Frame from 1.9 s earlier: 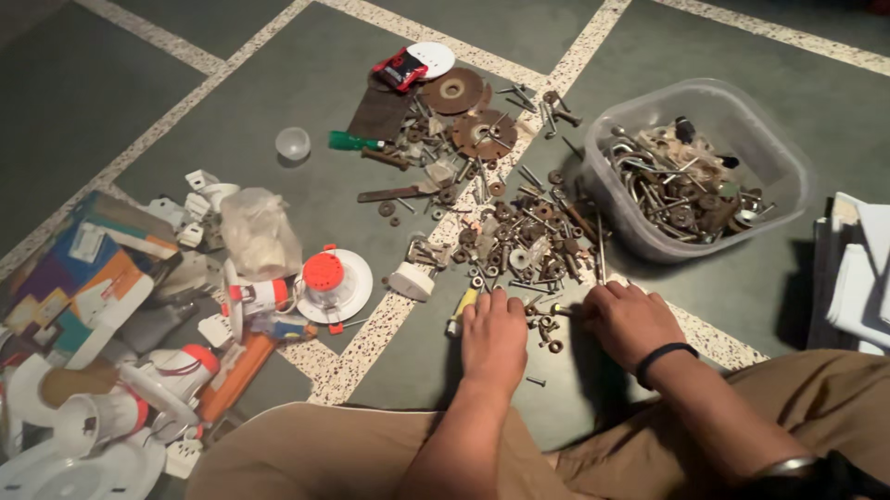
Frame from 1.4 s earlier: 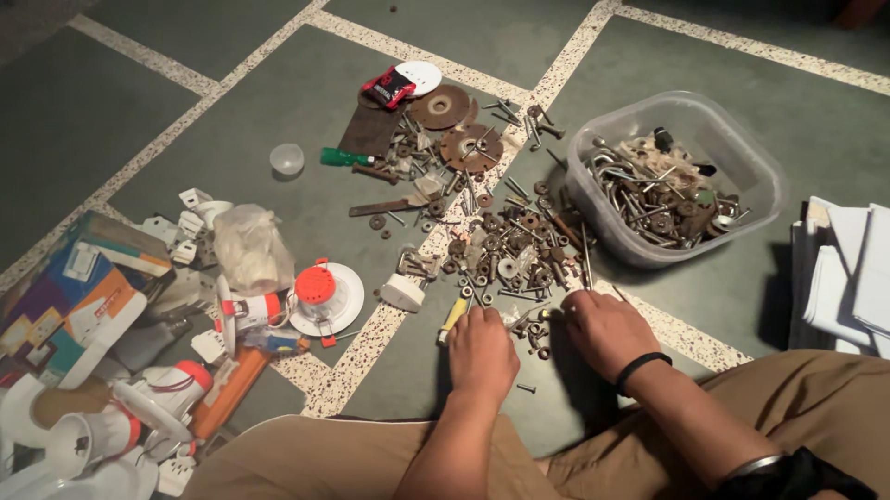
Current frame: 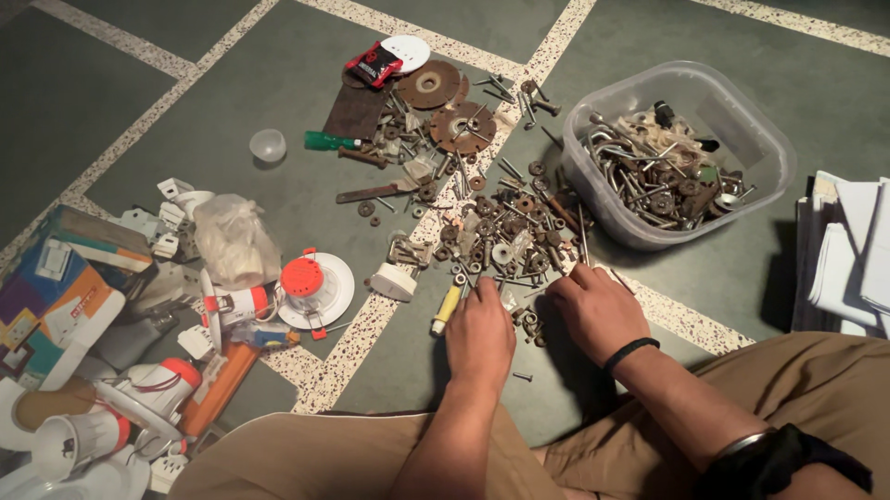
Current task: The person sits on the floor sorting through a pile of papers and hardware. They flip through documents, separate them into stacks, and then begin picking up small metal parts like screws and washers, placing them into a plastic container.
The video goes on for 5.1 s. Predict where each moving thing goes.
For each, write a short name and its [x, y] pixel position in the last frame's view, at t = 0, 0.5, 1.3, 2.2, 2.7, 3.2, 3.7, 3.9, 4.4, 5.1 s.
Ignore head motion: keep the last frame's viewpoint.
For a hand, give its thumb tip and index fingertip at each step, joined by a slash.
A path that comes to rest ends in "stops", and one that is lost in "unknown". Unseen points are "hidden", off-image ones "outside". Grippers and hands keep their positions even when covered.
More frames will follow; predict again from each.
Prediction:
handful of nuts and washers: [528, 308] [549, 262] [701, 216] hidden hidden hidden hidden hidden hidden hidden
left hand: [500, 305]/[489, 294] [533, 290]/[523, 258] [688, 254]/[702, 226] [543, 367]/[492, 320] [529, 342]/[522, 319] [529, 328]/[527, 303] [535, 325]/[526, 300] [540, 323]/[526, 299] [544, 326]/[525, 305] [537, 320]/[526, 306]
right hand: [559, 302]/[556, 294] [579, 276]/[564, 253] [717, 220]/[715, 201] [577, 329]/[565, 299] [566, 317]/[556, 309] [621, 300]/[607, 281] [605, 293]/[608, 275] [588, 303]/[579, 290] [585, 312]/[579, 301] [583, 318]/[570, 305]

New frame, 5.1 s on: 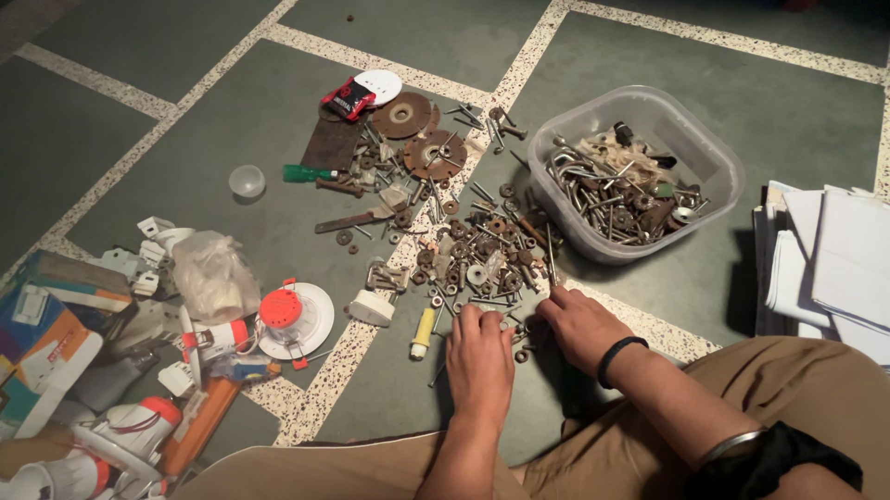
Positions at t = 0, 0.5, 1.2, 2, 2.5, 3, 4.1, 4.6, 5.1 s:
handful of nuts and washers: [519, 335] [522, 326] [637, 224] [632, 227] hidden hidden hidden hidden hidden
handful of screws and nuts: hidden hidden hidden hidden [506, 328] [505, 321] [504, 304] [503, 308] [504, 313]
left hand: [512, 331]/[500, 319] [512, 335]/[499, 324] [613, 275]/[608, 231] [612, 305]/[624, 231] [458, 343]/[466, 314] [490, 346]/[492, 323] [481, 315]/[482, 312] [486, 318]/[483, 314] [484, 339]/[494, 321]
right hand: [558, 326]/[544, 315] [559, 308]/[548, 294] [653, 213]/[653, 199] [635, 234]/[632, 218] [529, 316]/[518, 306] [524, 343]/[510, 325] [527, 308]/[516, 293] [524, 320]/[512, 299] [518, 327]/[512, 316]

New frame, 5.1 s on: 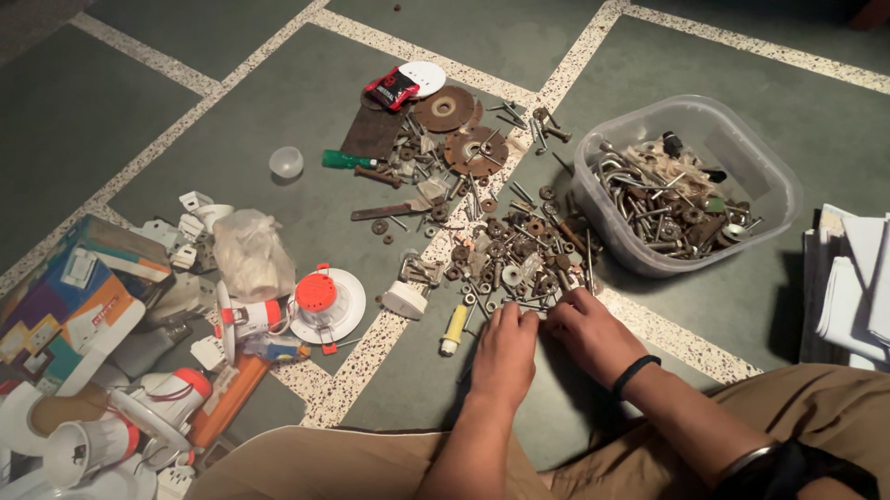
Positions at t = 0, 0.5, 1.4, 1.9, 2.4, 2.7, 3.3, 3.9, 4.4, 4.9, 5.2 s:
long rusty bolt: [566, 229] [566, 229] [566, 229] [566, 229] [566, 229] [566, 229] [566, 229] hidden hidden [542, 273] [607, 238]
handful of screws and nuts: [542, 318] [545, 324] [544, 326] [554, 297] [712, 222] [707, 219] hidden hidden hidden hidden hidden
left hand: [519, 343]/[530, 325] [536, 341]/[532, 315] [522, 342]/[531, 325] [541, 312]/[537, 303] [689, 232]/[690, 220] [693, 246]/[695, 229] [564, 293]/[552, 251] [477, 255]/[480, 251] [491, 264]/[492, 262] [510, 267]/[502, 261] [531, 271]/[536, 269]
right hand: [555, 333]/[550, 322] [551, 343]/[544, 310] [556, 351]/[547, 326] [563, 313]/[557, 285] [700, 233]/[715, 206] [700, 243]/[710, 214] [623, 304]/[617, 283] [567, 244]/[554, 203] [558, 255]/[554, 236] [531, 280]/[533, 261] [622, 217]/[634, 206]

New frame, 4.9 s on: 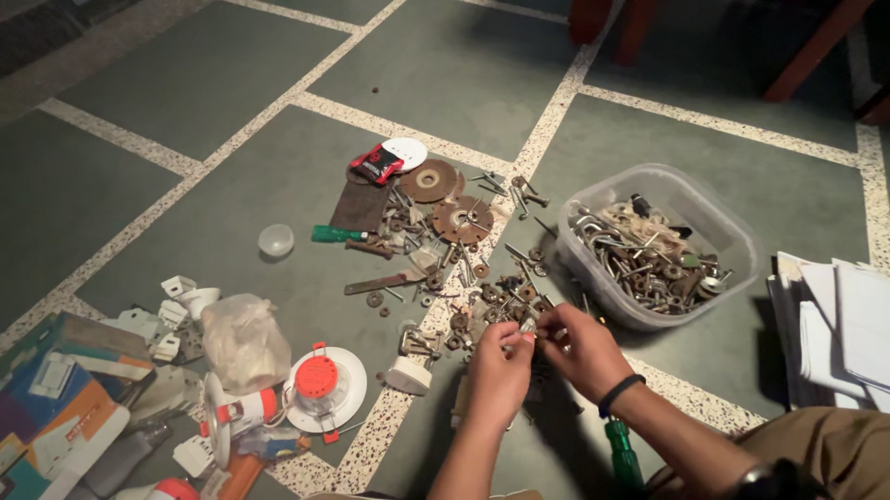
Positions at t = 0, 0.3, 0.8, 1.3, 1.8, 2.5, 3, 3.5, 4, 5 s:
long rusty bolt: [553, 337] [609, 298] [655, 267] stops
short rusty bolt: hidden hidden hidden [594, 343] [597, 347] [666, 304] [687, 283] [687, 283] [687, 283] hidden
handful of screws and washers: hidden hidden hidden hidden hidden [549, 342] [552, 350] [546, 344] [552, 344] [680, 302]
left hand: [528, 336]/[517, 329] [551, 339]/[552, 336] [540, 339]/[543, 346] [538, 352]/[535, 353] [553, 368]/[549, 365] [548, 365]/[529, 331] [536, 362]/[527, 343] [527, 371]/[530, 337] [533, 357]/[538, 327] [641, 358]/[661, 298]
right hand: [547, 346]/[547, 328] [624, 280]/[631, 269] [644, 327]/[640, 304] [605, 368]/[597, 338] [597, 351]/[601, 341] [662, 319]/[658, 291] [593, 373]/[575, 344] [579, 383]/[558, 345] [572, 371]/[566, 333] [708, 306]/[704, 279]

